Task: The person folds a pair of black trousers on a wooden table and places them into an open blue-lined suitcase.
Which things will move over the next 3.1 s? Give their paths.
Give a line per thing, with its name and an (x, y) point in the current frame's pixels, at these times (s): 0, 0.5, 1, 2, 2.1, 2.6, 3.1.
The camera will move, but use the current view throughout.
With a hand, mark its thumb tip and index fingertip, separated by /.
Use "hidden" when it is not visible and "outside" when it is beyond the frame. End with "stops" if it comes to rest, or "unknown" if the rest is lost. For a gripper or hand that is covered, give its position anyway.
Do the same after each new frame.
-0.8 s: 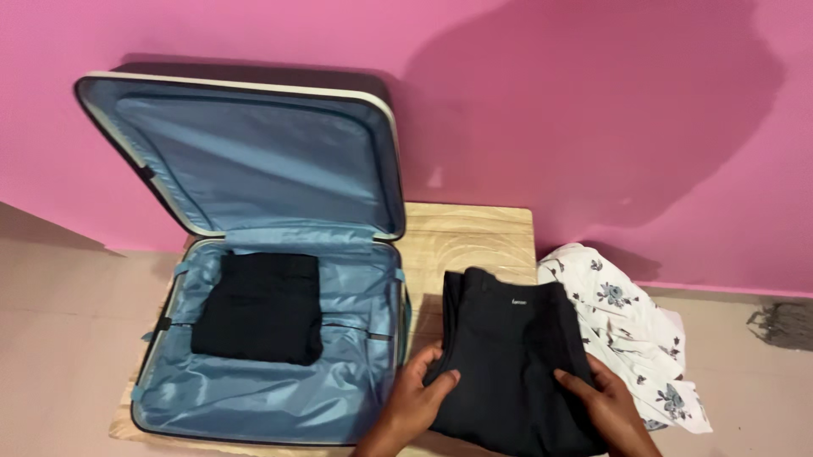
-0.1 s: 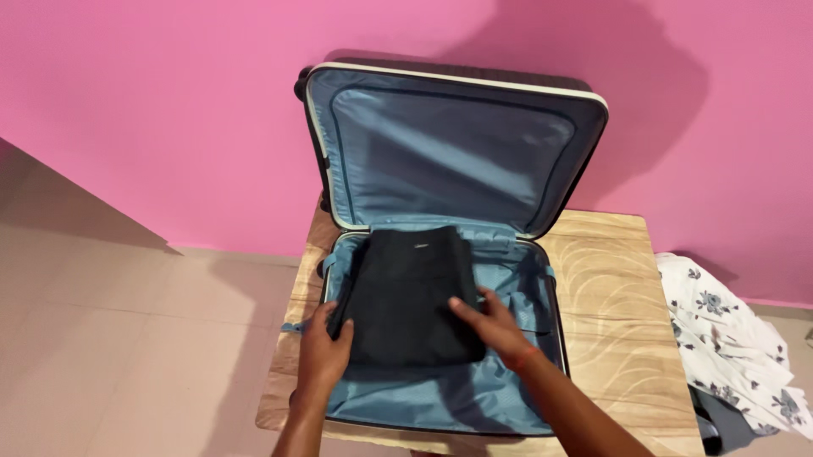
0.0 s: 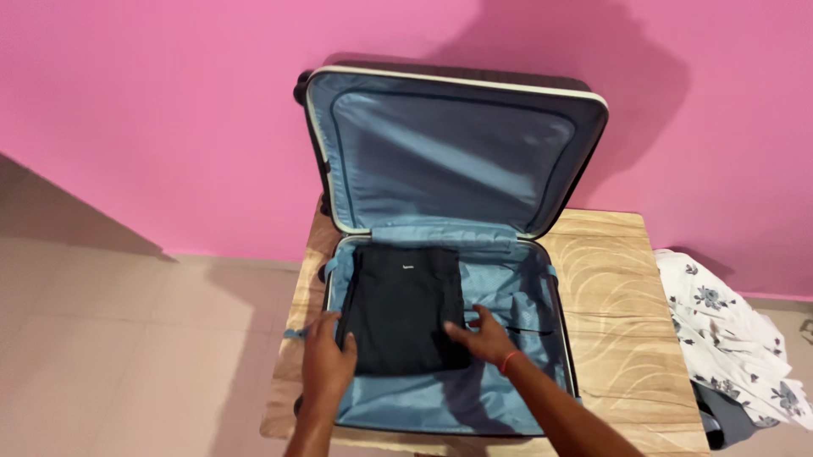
left hand: (351, 334)/(336, 313) (373, 321)/(365, 296) (400, 324)/(393, 293) (422, 319)/(415, 278) (430, 323)/(423, 286) (576, 305)/(570, 295) (658, 335)/(649, 322)
right hand: (449, 321)/(472, 304) (448, 332)/(468, 315) (446, 341)/(468, 329) (451, 390)/(452, 363) (453, 394)/(453, 372) (616, 353)/(608, 342) (692, 359)/(683, 355)

